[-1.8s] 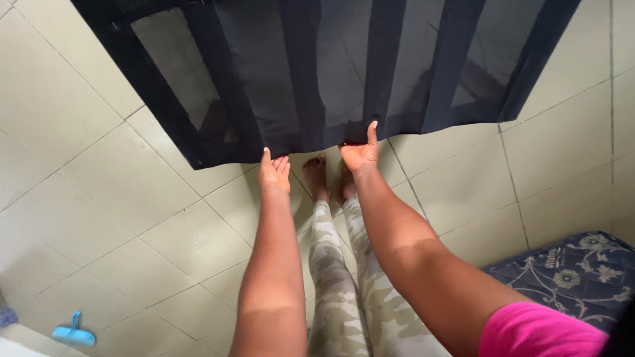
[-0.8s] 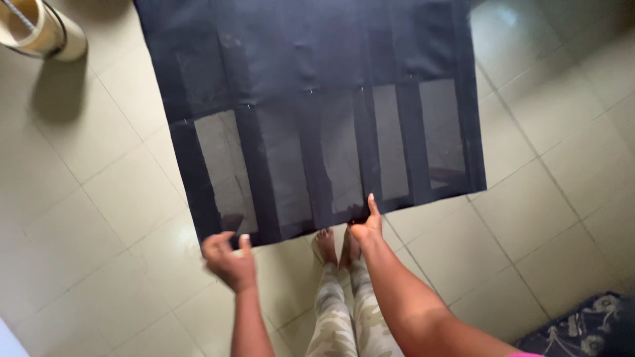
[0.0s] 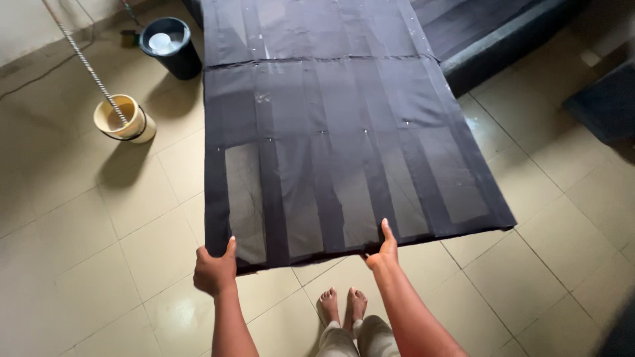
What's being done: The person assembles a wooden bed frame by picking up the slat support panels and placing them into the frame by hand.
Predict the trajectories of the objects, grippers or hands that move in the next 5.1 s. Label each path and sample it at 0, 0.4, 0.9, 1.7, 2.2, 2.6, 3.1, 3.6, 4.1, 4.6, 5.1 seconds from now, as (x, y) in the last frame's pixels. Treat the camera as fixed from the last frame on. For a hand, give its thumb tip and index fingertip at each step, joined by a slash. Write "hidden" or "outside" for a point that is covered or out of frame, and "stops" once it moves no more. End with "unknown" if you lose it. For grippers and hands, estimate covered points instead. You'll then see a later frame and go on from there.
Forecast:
black fabric-covered wooden slat panel: (322, 77) (326, 52) (345, 36) outside outside outside outside outside outside outside outside
left hand: (234, 239)/(210, 251) (215, 218)/(192, 234) (257, 184)/(228, 204) (238, 30)/(205, 62) outside/(232, 23) outside outside outside/(173, 12) outside/(439, 14) outside/(435, 32) (471, 4)/(424, 55)
right hand: (385, 217)/(376, 226) (385, 192)/(378, 198) (425, 165)/(418, 173) (506, 35)/(469, 55) outside outside outside outside outside/(569, 3) outside/(604, 5) outside

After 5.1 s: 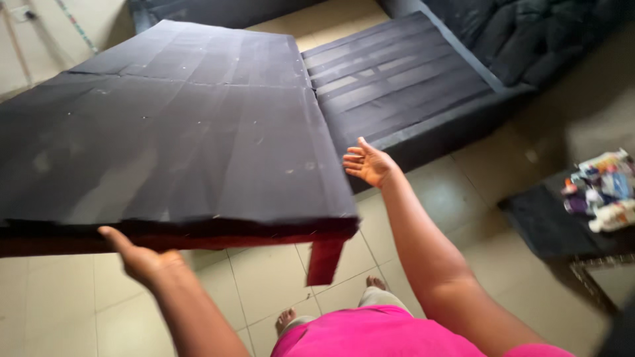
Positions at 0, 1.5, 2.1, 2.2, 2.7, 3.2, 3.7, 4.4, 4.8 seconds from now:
black fabric-covered wooden slat panel: (184, 109) (256, 8) outside outside outside outside outside outside outside
left hand: (102, 231)/(122, 241) (179, 112)/(175, 133) (315, 29)/(302, 55) outside/(287, 23) outside outside outside (230, 66)/(203, 91) (260, 20)/(235, 48)
right hand: (364, 139)/(350, 151) outside/(326, 6) outside outside outside outside outside outside outside

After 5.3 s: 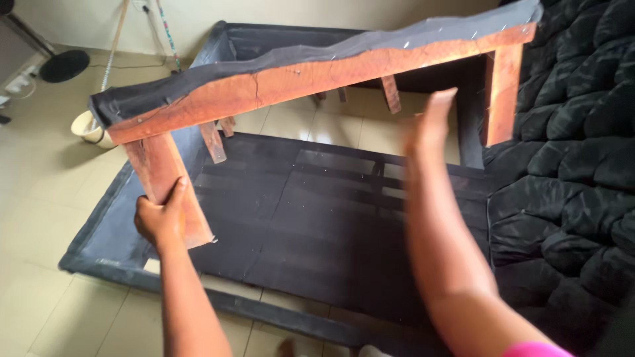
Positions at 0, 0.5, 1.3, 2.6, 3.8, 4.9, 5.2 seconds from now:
black fabric-covered wooden slat panel: (322, 61) (365, 79) (336, 91) (339, 88) (352, 140) (323, 95) (328, 93)
left hand: (189, 181)/(163, 202) (270, 206)/(252, 206) (241, 207)/(267, 202) (356, 228)/(360, 212) (231, 211)/(235, 207) (234, 164)/(240, 164) (283, 128)/(295, 140)
right hand: (442, 59)/(456, 47) (413, 50)/(407, 53) (403, 51)/(407, 59) (359, 145)/(406, 139) (401, 177)/(426, 174) (402, 156)/(424, 144) (402, 167)/(427, 162)

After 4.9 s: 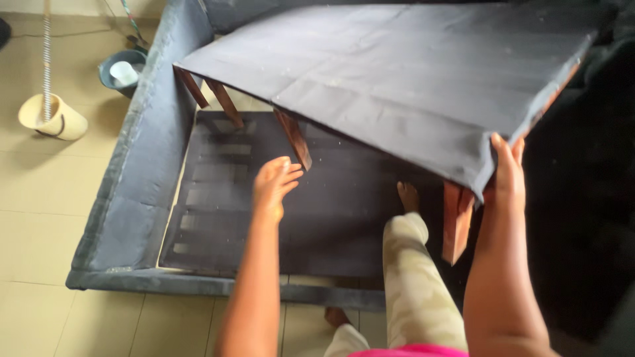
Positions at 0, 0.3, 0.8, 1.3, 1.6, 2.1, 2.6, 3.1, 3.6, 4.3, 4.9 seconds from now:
black fabric-covered wooden slat panel: (382, 69) (377, 62) (402, 64) (395, 30) (400, 27) (387, 24) (392, 20) (396, 20) (392, 27) (375, 45) (369, 63)
left hand: (286, 164)/(287, 161) (314, 108)/(324, 121) (322, 118)/(305, 116) (347, 83)/(350, 87) (373, 84)/(373, 84) (380, 66)/(377, 68) (387, 56)/(385, 60) (396, 74)/(392, 79) (387, 85)/(385, 87) (393, 73)/(392, 73) (390, 85)/(387, 88)
right hand: (495, 139)/(513, 122) (490, 150)/(509, 140) (506, 137)/(531, 125) (539, 45)/(537, 43) (566, 80)/(547, 90) (573, 68)/(558, 74) (579, 64)/(563, 67) (587, 77)/(572, 77) (574, 83)/(562, 81) (529, 57)/(513, 61) (493, 85)/(501, 96)

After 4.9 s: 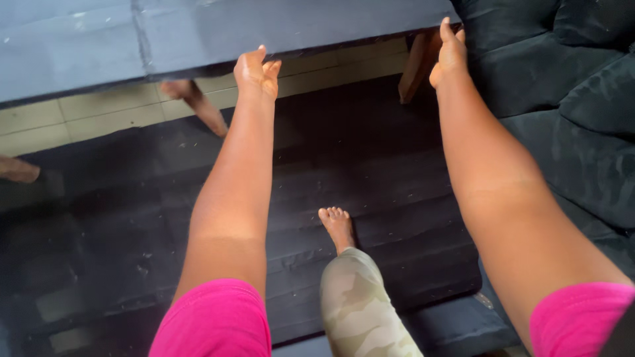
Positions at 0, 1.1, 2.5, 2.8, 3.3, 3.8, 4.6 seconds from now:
black fabric-covered wooden slat panel: (189, 30) outside stops
black fabric-covered wooden slat panel: (174, 233) (174, 233) (174, 233) (174, 233) (174, 233) (218, 300) (212, 294)
left hand: (261, 49)/(259, 52) outside outside outside outside outside/(219, 347) outside
right hand: (447, 19)/(462, 27) outside outside outside outside/(261, 349) (268, 348)/(274, 323) (264, 352)/(266, 340)

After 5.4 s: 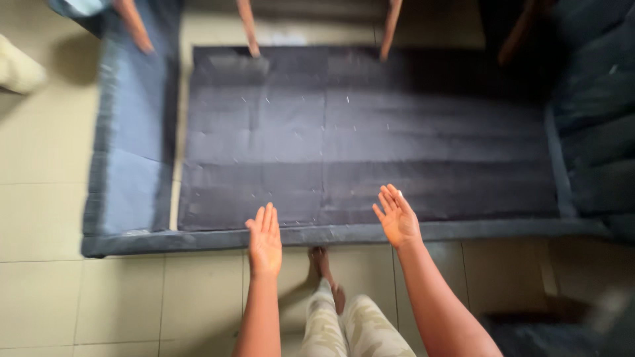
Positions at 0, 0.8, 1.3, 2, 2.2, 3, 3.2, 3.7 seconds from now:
left hand: (244, 222)/(263, 207) outside outside outside outside outside outside outside
right hand: (400, 193)/(388, 185) (405, 241)/(374, 216) (36, 266)/(8, 246) outside outside outside outside outside

